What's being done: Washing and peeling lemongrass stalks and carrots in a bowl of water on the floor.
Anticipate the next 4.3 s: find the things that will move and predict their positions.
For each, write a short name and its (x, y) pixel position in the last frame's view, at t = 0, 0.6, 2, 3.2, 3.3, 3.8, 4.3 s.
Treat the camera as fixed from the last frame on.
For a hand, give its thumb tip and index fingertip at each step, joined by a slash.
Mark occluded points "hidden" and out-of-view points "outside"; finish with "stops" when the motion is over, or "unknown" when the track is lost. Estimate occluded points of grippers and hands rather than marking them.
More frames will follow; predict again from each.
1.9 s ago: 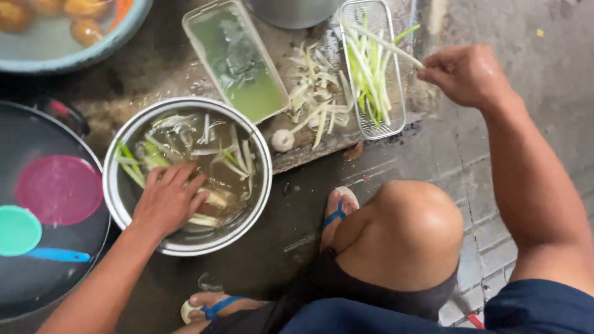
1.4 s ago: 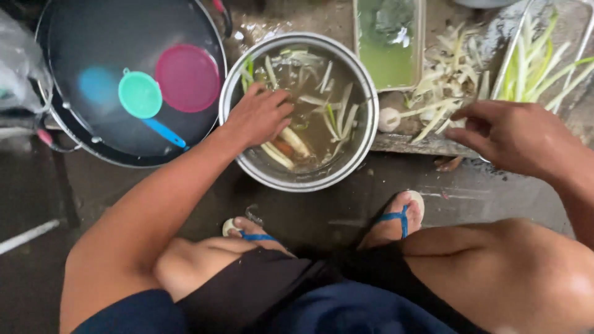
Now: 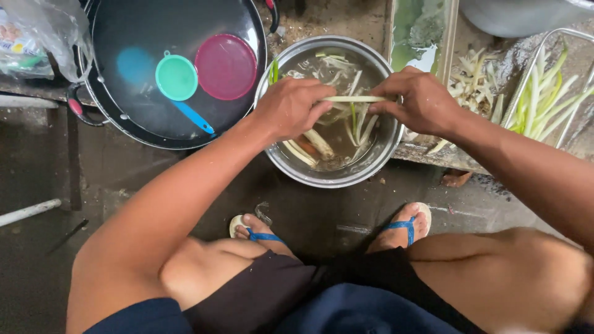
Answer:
slender white lemongrass stalk: (342, 98) (333, 97) (321, 83) (318, 75) (314, 73) (333, 91) (338, 106)
thin translucent lemongrass peel: hidden hidden hidden (376, 49) (399, 35) hidden hidden
left hand: (329, 102)/(338, 96) (323, 103)/(330, 91) (306, 90)/(299, 95) (312, 81)/(318, 85) (307, 80)/(314, 84) (325, 96)/(330, 97) (337, 106)/(344, 105)
right hand: (373, 111)/(373, 99) (347, 103)/(348, 91) (371, 81)/(371, 76) (397, 47)/(399, 45) (409, 45)/(413, 42) (361, 94)/(355, 77) (349, 111)/(357, 104)

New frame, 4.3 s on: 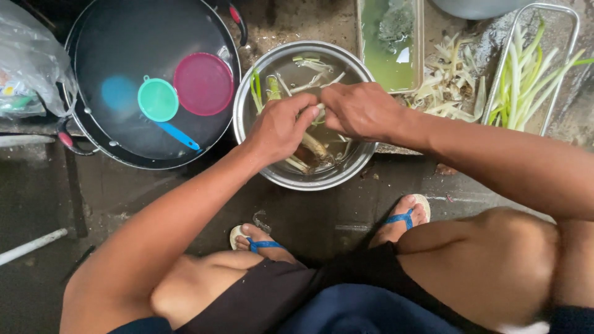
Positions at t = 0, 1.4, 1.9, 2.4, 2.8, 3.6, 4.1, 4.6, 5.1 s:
slender white lemongrass stalk: (316, 109) (247, 128) (306, 140) (382, 143) (444, 121) (555, 115) stops
thin green lemongrass shoot: hidden hidden hidden hidden hidden hidden hidden (318, 115) (308, 102)
left hand: (312, 109)/(320, 107) (297, 131)/(298, 127) (305, 146)/(312, 147) (353, 149)/(347, 141) (345, 131)/(347, 127) (285, 140)/(292, 121) (294, 137)/(296, 122) (298, 117)/(304, 89) (298, 111)/(300, 107)
right hand: (328, 112)/(336, 104) (333, 136)/(337, 137) (358, 154)/(359, 153) (376, 156)/(380, 138) (484, 125)/(488, 126) (518, 102)/(527, 97) (326, 130)/(323, 104) (327, 118)/(325, 106) (334, 107)/(328, 96)

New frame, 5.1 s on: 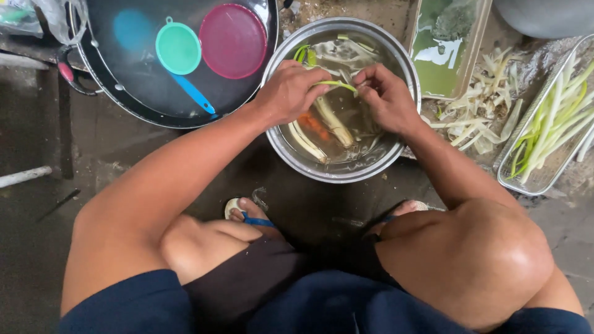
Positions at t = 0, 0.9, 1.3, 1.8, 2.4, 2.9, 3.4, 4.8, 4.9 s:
thin green lemongrass shoot: (336, 83) (330, 81) (344, 91) (338, 89) (341, 92) (335, 91) (330, 76) (364, 111) (367, 126)
left hand: (325, 90)/(328, 87) (314, 79)/(318, 76) (338, 91)/(342, 86) (328, 83)/(326, 86) (333, 94)/(333, 91) (321, 87)/(316, 92) (314, 78)/(312, 82) (373, 111)/(374, 114) (382, 118)/(384, 119)
right hand: (361, 93)/(357, 81) (351, 97)/(351, 95) (352, 99)/(350, 97) (357, 104)/(353, 104) (346, 99)/(350, 92) (350, 97)/(352, 92) (357, 111)/(354, 90) (362, 125)/(356, 120) (370, 128)/(360, 124)

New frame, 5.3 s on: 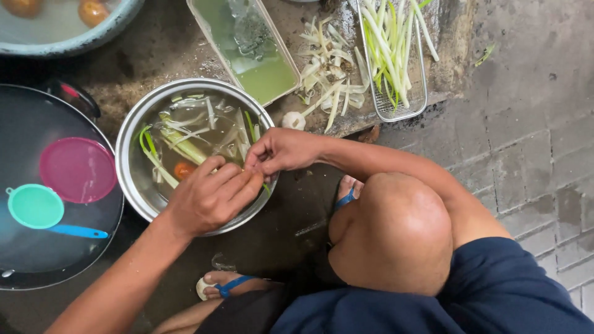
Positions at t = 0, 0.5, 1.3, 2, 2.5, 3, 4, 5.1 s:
slender white lemongrass stalk: (424, 28) (424, 28) (420, 11) (407, 32) (434, 35) (372, 47) hidden hidden
thin green lemongrass shoot: (255, 176) (382, 69) hidden hidden hidden hidden hidden hidden
thick lemongrass stalk with green top: (189, 150) (189, 150) (189, 150) (189, 150) (189, 150) (189, 150) (189, 150) (173, 130)
left hand: (252, 179)/(263, 165) (208, 169)/(195, 150) (181, 177)/(178, 160) (176, 167)/(175, 164) (176, 168)/(174, 166) (177, 167)/(176, 166) (176, 164)/(173, 151) (173, 147)/(152, 125)
right hand: (258, 174)/(250, 175) (379, 71)/(377, 61) (419, 43)/(426, 37) (410, 26)/(415, 28) (444, 27)/(443, 30) (394, 51)/(409, 42) (230, 162)/(227, 150) (192, 156)/(189, 146)

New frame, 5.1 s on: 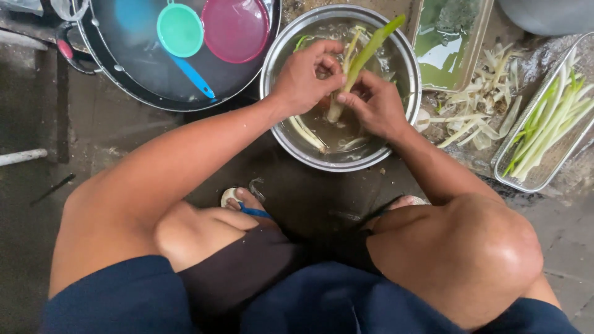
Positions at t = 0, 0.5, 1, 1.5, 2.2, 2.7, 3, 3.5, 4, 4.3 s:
thick lemongrass stalk with green top: (355, 69) (351, 73) (349, 72) (347, 66) (308, 39) (340, 54) (346, 53) (341, 54) (333, 65) (334, 63)
left hand: (339, 81)/(341, 52) (337, 84)/(339, 78) (336, 81)/(342, 75) (335, 78)/(335, 72) (302, 36)/(294, 6) (330, 63)/(336, 43) (338, 72)/(341, 71) (340, 75)/(342, 73) (344, 82)/(340, 53) (343, 82)/(342, 41)
right hand: (340, 100)/(344, 90) (342, 97)/(340, 88) (346, 89)/(341, 90) (345, 85)/(349, 93) (363, 77)/(366, 74) (339, 100)/(341, 80) (344, 95)/(350, 86) (351, 88)/(351, 85) (353, 84)/(357, 87) (359, 79)/(363, 84)

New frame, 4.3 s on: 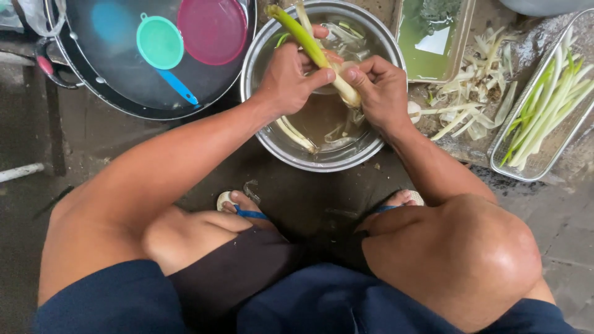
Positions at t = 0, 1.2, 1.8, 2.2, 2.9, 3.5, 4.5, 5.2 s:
thick lemongrass stalk with green top: (318, 58) (308, 45) (311, 62) (300, 44) (308, 49) (310, 72) (309, 51) (308, 55)
papery beige lemongrass sheath: hidden (344, 59) (360, 53) (343, 55) (362, 53) (392, 33) (339, 37) (339, 37)
left hand: (328, 77)/(325, 35) (325, 71)/(329, 64) (332, 78)/(342, 62) (333, 66)/(329, 53) (333, 71)/(339, 49) (338, 83)/(348, 62) (328, 79)/(327, 46) (325, 82)/(331, 56)
right hand: (346, 74)/(350, 78) (348, 78)/(339, 74) (355, 68)/(346, 72) (343, 83)/(339, 70) (354, 75)/(348, 74) (372, 65)/(364, 63) (349, 85)/(345, 82) (366, 67)/(357, 65)

